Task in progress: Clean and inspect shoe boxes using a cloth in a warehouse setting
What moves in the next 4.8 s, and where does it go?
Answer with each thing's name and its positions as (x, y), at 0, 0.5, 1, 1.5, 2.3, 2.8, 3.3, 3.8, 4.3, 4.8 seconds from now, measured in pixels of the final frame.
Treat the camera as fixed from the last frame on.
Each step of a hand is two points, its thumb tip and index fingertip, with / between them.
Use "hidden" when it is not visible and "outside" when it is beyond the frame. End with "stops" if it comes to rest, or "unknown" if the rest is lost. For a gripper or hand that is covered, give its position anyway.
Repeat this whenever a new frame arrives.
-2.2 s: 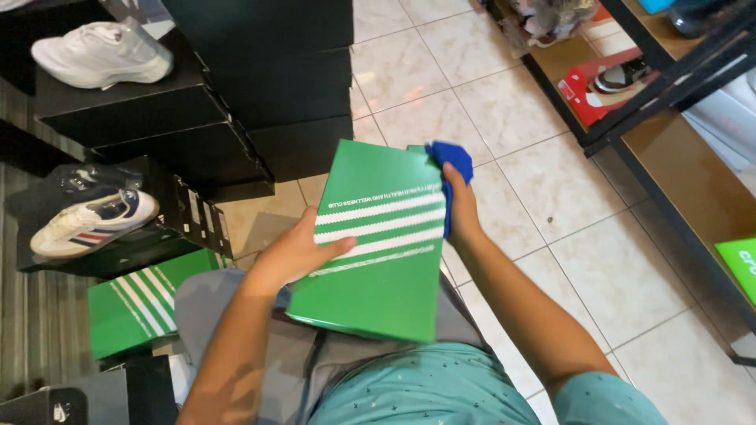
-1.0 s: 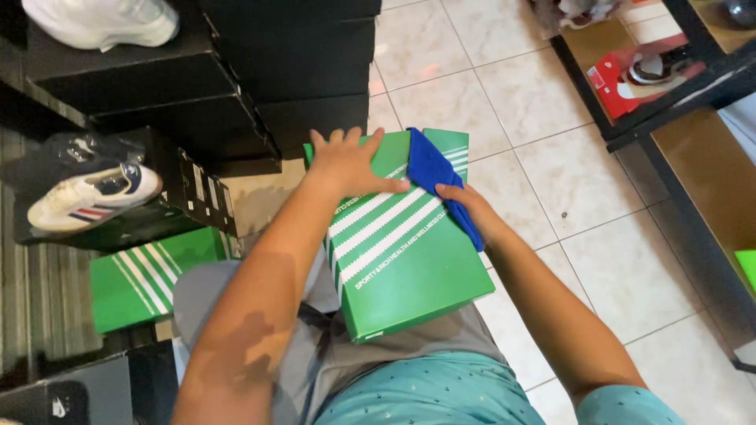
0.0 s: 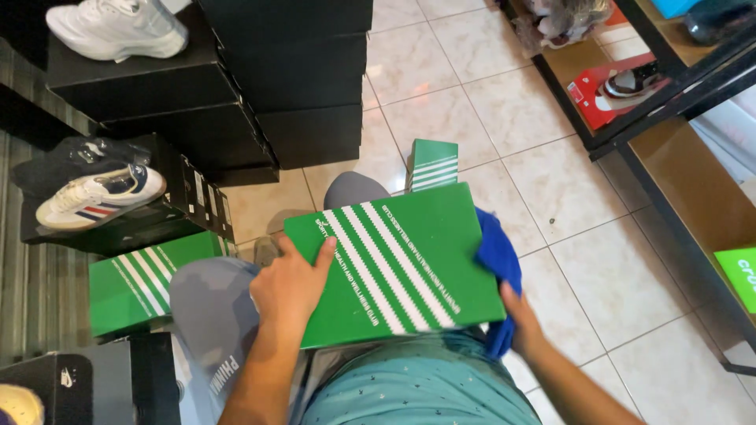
green striped shoebox: (392, 269) (387, 250) (379, 229) (384, 237) (418, 277) (410, 298) (399, 307) (411, 299) (413, 334) (407, 330)
green striped shoebox lid: (392, 264) (387, 244) (377, 222) (384, 230) (417, 271) (407, 288) (394, 301) (412, 289) (335, 267) (313, 241)
blue cloth: (499, 266) (492, 219) (427, 291) (428, 307) (489, 201) (484, 207) (460, 200) (437, 194) (446, 203) (423, 201)
left hand: (334, 239)/(279, 238) (403, 207)/(364, 171) (382, 180)/(339, 179) (387, 190)/(345, 179) (412, 200)/(392, 207) (406, 234)/(395, 209) (369, 258)/(352, 241) (379, 260)/(356, 243) (312, 326)/(284, 264) (285, 340)/(323, 327)
right hand: (508, 288)/(488, 271) (496, 213)/(484, 204) (407, 327)/(389, 312) (447, 332)/(430, 321) (471, 178)/(455, 172) (467, 183)/(449, 205) (453, 212)/(442, 223) (433, 202)/(415, 206) (440, 217)/(393, 219) (409, 170)/(395, 167)

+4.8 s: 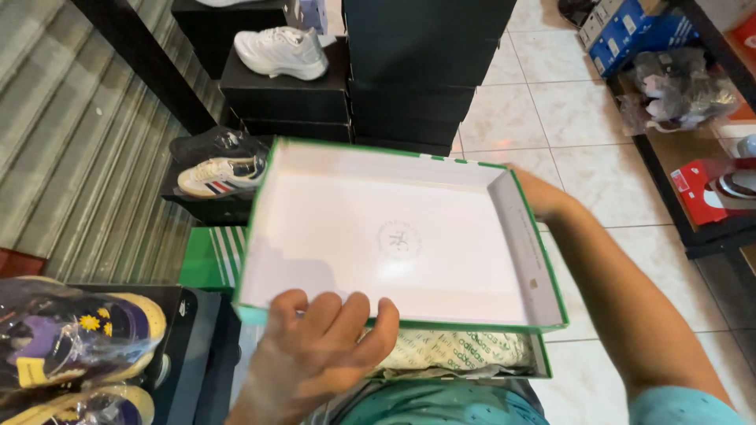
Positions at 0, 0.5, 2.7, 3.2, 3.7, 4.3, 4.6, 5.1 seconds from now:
green striped shoebox: (443, 352) (394, 321) stops
green striped shoebox lid: (396, 240) (402, 282) hidden hidden (400, 310) (372, 231) (405, 156) (405, 201)
blue cloth: (490, 231) (456, 214) (338, 289) (402, 300) (425, 283) (670, 164) (543, 220) (518, 222)
left hand: (355, 315)/(389, 313) (389, 351)/(400, 348) unknown
right hand: (480, 201)/(467, 196) (467, 262)/(444, 247) (408, 365)/(373, 350) (453, 332)/(408, 288) (470, 276)/(452, 270) (709, 139)/(651, 140) (530, 193)/(514, 137) (508, 180)/(486, 137)

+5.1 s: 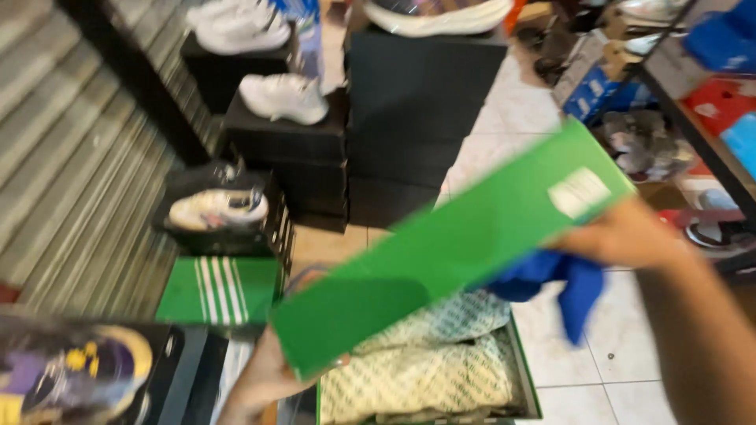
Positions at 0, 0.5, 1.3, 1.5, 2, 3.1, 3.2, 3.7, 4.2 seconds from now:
green striped shoebox: (425, 368) (425, 368) (425, 347) (434, 336) (468, 327) (565, 243) (554, 246) (507, 277) (512, 265)
green striped shoebox lid: (449, 248) (408, 272) (427, 335) (431, 329) (479, 323) (571, 235) (559, 238) (511, 268) (516, 259)
blue cloth: (555, 279) (578, 274) (581, 396) (570, 406) (582, 424) (595, 336) (579, 341) (471, 336) (472, 308)
left hand: (324, 331)/(319, 277) (346, 349)/(315, 326) (326, 344)/(311, 334) (341, 343)/(335, 319) (340, 336)/(343, 302) (526, 209)/(520, 198) (524, 214)/(513, 201) (489, 251)/(469, 236) (501, 256)/(475, 261)
right hand: (547, 239)/(528, 197) (493, 241)/(433, 178) (542, 325)/(509, 329) (519, 330)/(501, 324) (559, 337)/(536, 347) (615, 292)/(595, 293) (594, 288)/(586, 303) (513, 318)/(500, 330) (497, 287)/(483, 303)

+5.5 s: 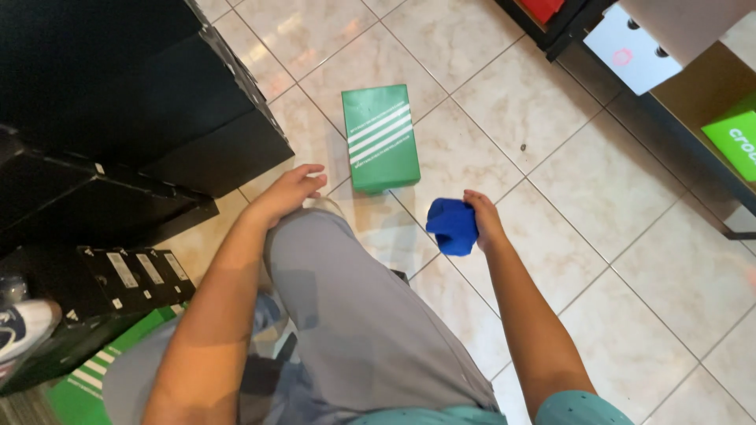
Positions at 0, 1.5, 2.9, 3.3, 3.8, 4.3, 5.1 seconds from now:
green striped shoebox: (380, 139) (381, 122) (394, 130) (393, 135) (368, 103) stops
green striped shoebox lid: (380, 136) (381, 119) (396, 129) (394, 134) (370, 100) stops
blue cloth: (451, 226) (431, 198) (434, 166) (433, 175) (442, 154) (185, 252) (155, 348)
left hand: (325, 176)/(323, 168) (345, 148)/(316, 143) (387, 157)/(376, 170) (382, 146)/(369, 164) (330, 173)/(338, 175) outside outside
right hand: (464, 195)/(465, 190) (411, 177)/(420, 180) (408, 144)/(423, 150) (412, 149)/(427, 147) (449, 121)/(456, 114) (194, 237)/(210, 183) (102, 361)/(121, 337)

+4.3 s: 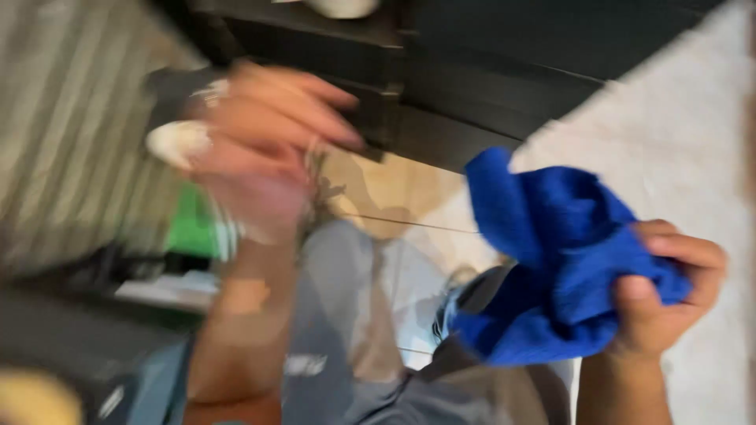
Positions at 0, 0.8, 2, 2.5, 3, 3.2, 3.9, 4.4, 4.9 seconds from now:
blue cloth: (561, 262) (312, 221) (260, 241) (223, 243) (202, 233) (286, 207) (621, 396) (698, 409) (592, 290)
green striped shoebox: (201, 222) (249, 190) (238, 201) (203, 193) (171, 164) (229, 124) (442, 274) (477, 267) (487, 273)
left hand: (188, 174)/(316, 160) (147, 154)/(152, 154) (71, 158)/(105, 187) (21, 141)/(42, 173) outside (0, 8)/(11, 58) (332, 274)/(323, 249) (374, 272)/(369, 217) (405, 255)/(399, 199)
right hand: (630, 283)/(656, 249) (281, 197)/(294, 188) (232, 211)/(237, 217) (184, 204)/(195, 208) (107, 175)/(182, 182) (246, 147)/(254, 175) (573, 314)/(539, 307) (718, 364)/(707, 300) (550, 324)/(536, 270)

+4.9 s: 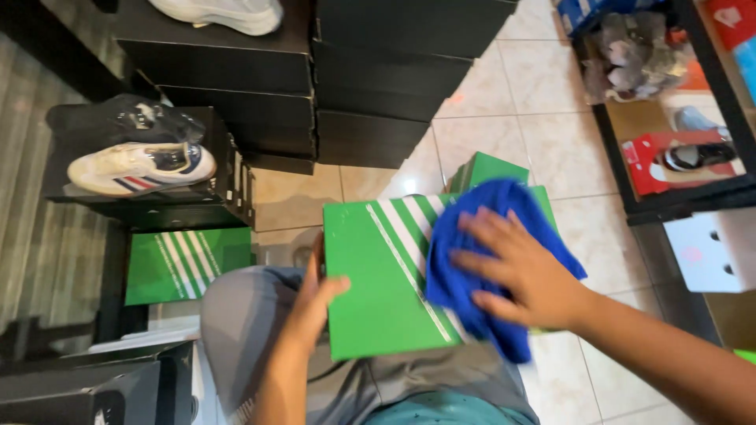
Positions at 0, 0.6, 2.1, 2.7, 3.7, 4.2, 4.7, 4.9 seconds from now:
blue cloth: (496, 260) (407, 286) (505, 253) (545, 226) (548, 258) (556, 354) (448, 317) (513, 262)
green striped shoebox: (431, 274) (461, 265) (470, 305) (462, 304) (456, 297) (451, 295) (485, 229) (483, 231)
left hand: (346, 282)/(328, 234) (358, 240)/(342, 198) (365, 283)/(353, 233) (385, 246)/(381, 221) (440, 251)/(403, 240) (437, 244)/(407, 224) (488, 186)/(445, 175) (488, 190)/(444, 178)
right hand: (476, 299)/(453, 259) (415, 335)/(380, 309) (479, 247)/(464, 235) (502, 270)/(493, 229) (552, 246)/(539, 210) (564, 349)/(572, 313) (436, 375)/(423, 357) (489, 291)/(507, 267)

